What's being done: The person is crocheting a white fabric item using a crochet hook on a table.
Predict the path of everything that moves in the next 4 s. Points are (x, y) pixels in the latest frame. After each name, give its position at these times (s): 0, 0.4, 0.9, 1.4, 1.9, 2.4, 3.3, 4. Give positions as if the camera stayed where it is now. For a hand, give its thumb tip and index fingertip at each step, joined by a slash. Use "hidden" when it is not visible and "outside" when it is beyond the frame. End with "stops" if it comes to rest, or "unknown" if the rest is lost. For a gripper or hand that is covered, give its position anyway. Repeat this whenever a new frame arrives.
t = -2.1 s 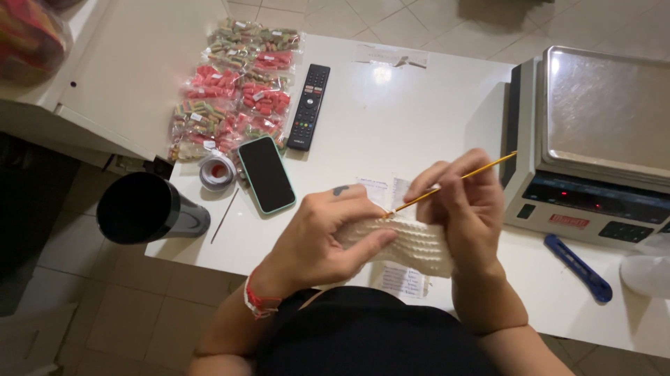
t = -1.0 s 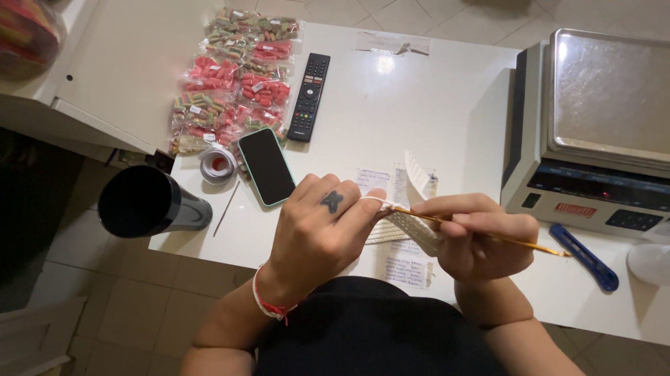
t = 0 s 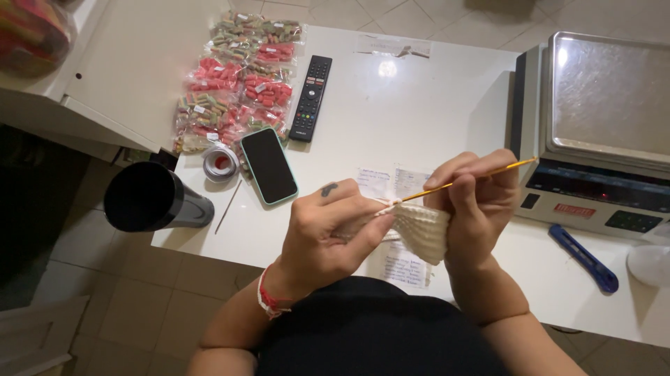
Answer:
gold crochet hook: (461, 183) (444, 179) (444, 205) (446, 195) (460, 188) (414, 181) (368, 178) (221, 160)
white crocheted fabric: (417, 230) (413, 239) (408, 227) (408, 233) (391, 247) (395, 229) (309, 240) (243, 249)
loose white yarn: hidden hidden hidden hidden hidden hidden (383, 175) (459, 114)
left hand: (389, 214)/(389, 217) (382, 220)/(387, 226) (379, 195)/(371, 201) (397, 215)/(399, 208) (385, 234)/(388, 233) (384, 213)/(388, 210) (251, 179)/(264, 211) (146, 191)/(177, 202)
right hand: (468, 176)/(470, 176) (449, 167)/(454, 172) (424, 202)/(443, 204) (444, 199)/(449, 193) (460, 192)/(464, 187) (419, 169)/(425, 177) (370, 188)/(365, 181) (443, 54)/(434, 76)

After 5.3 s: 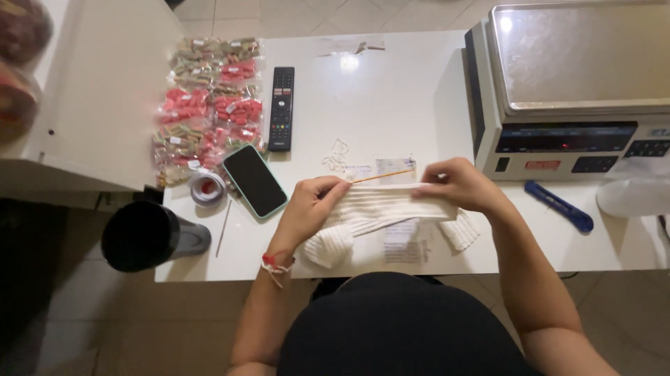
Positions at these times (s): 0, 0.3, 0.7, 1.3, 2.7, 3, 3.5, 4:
gold crochet hook: (381, 175) (379, 172) (428, 153) (450, 132) (466, 204) (498, 168) (469, 164) (481, 205)
white crocheted fabric: (385, 209) (385, 211) (407, 205) (423, 189) (451, 213) (460, 213) (461, 218) (448, 213)
left hand: (346, 186)/(353, 193) (345, 182)/(352, 192) (399, 182)/(407, 182) (399, 178)/(395, 169) (433, 201)/(431, 185) (443, 207)/(438, 190) (436, 209)/(432, 204) (423, 191)/(412, 193)
right hand: (412, 196)/(420, 194) (454, 206)/(457, 194) (415, 164)/(393, 156) (450, 125)/(449, 125) (460, 210)/(476, 207) (504, 167)/(497, 161) (480, 152)/(475, 159) (464, 205)/(475, 200)

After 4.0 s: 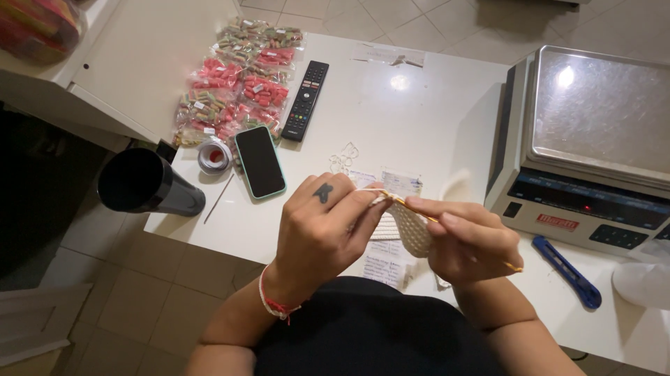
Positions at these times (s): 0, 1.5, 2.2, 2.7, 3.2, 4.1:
gold crochet hook: (448, 228) (427, 193) (459, 183) (470, 186) (482, 207) (426, 241)
white crocheted fabric: (410, 227) (399, 257) (419, 246) (417, 239) (417, 238) (408, 225)
left hand: (389, 197)/(379, 196) (384, 239)/(384, 242) (403, 235)/(401, 230) (383, 218)/(382, 216) (386, 209)/(378, 210) (393, 202)/(382, 209)
right hand: (432, 225)/(441, 220) (432, 180)/(432, 183) (445, 188)/(447, 185) (445, 187)/(454, 183) (442, 198)/(459, 204) (411, 225)/(427, 237)

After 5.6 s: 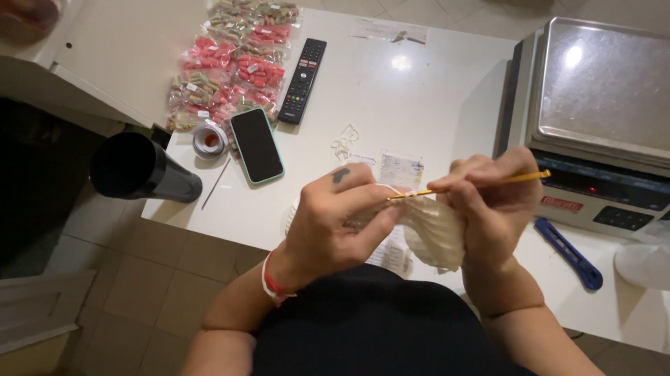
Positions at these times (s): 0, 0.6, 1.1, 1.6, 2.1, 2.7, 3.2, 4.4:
gold crochet hook: (468, 187) (444, 200) (463, 181) (436, 179) (451, 173) (466, 205) (415, 209) (431, 197)
white crocheted fabric: (429, 230) (426, 229) (400, 239) (397, 244) (400, 219) (403, 220) (407, 209) (413, 216)
left hand: (403, 204)/(400, 198) (399, 206)/(406, 178) (387, 225)/(384, 227) (383, 227)/(385, 231) (381, 206)/(380, 192) (378, 191)/(369, 193) (390, 195)/(386, 188) (396, 192)/(400, 183)
right hand: (451, 181)/(476, 184) (433, 208)/(446, 201) (451, 187)/(469, 181) (435, 174)/(441, 170) (441, 173)/(444, 175) (435, 197)/(454, 196) (403, 206)/(411, 210) (411, 202)/(420, 195)

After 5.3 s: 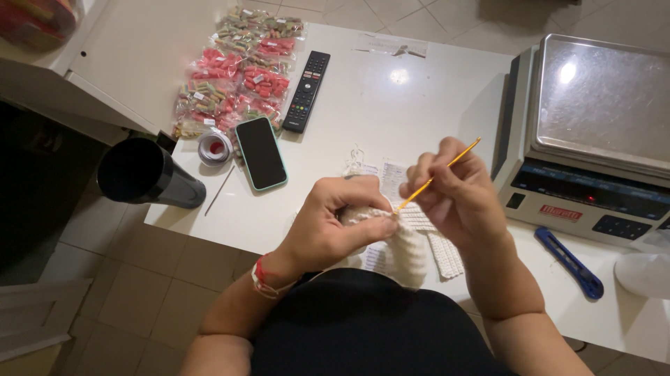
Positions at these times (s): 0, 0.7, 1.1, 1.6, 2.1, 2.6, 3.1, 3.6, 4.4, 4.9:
gold crochet hook: (440, 173) (459, 173) (469, 183) (433, 225) (472, 178) (459, 188) (450, 193) (472, 183) (430, 186) (470, 176)
white crocheted fabric: (404, 244) (416, 220) (419, 220) (413, 211) (421, 221) (422, 216) (423, 232) (410, 245) (407, 229) (420, 226)
left hand: (394, 225)/(393, 228) (396, 194)/(383, 191) (396, 192)/(377, 194) (400, 191)/(386, 194) (396, 205)/(397, 208) (391, 181)/(386, 188) (406, 207)/(405, 211) (396, 234)/(394, 241) (395, 219)/(402, 221) (394, 210)/(388, 203)
right hand: (437, 171)/(439, 172) (449, 167)/(455, 169) (451, 173)/(462, 178) (414, 211)/(422, 217) (472, 174)/(473, 174) (439, 183)/(452, 186) (435, 199)/(441, 190) (462, 191)/(464, 188) (432, 180)/(432, 182) (463, 176)/(467, 171)

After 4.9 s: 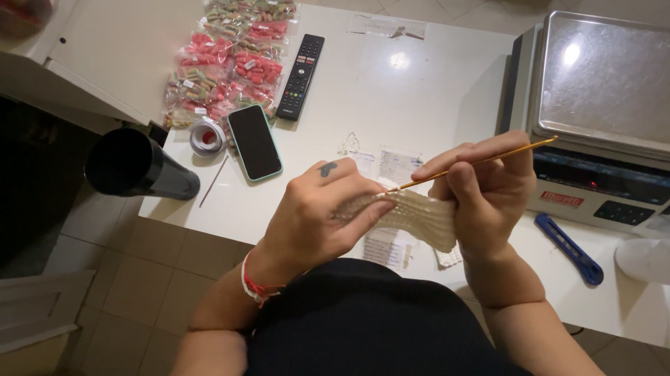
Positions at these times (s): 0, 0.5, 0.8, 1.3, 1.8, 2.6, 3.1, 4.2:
gold crochet hook: (469, 165) (481, 176) (486, 199) (445, 204) (469, 167) (438, 186) (473, 172) (456, 163)
white crocheted fabric: (417, 217) (421, 216) (419, 216) (418, 219) (425, 225) (420, 220) (411, 235) (411, 213)
left hand: (389, 201)/(383, 195) (385, 192)/(377, 192) (383, 183)/(371, 195) (400, 211)/(406, 183) (396, 214)/(391, 212) (394, 202)/(398, 167) (393, 220)/(391, 225) (390, 192)/(386, 190)
right hand: (461, 164)/(466, 160) (463, 176)/(476, 173) (457, 195)/(477, 192) (430, 214)/(447, 204) (467, 162)/(473, 166) (430, 195)/(440, 184) (457, 183)/(473, 175) (445, 159)/(452, 158)

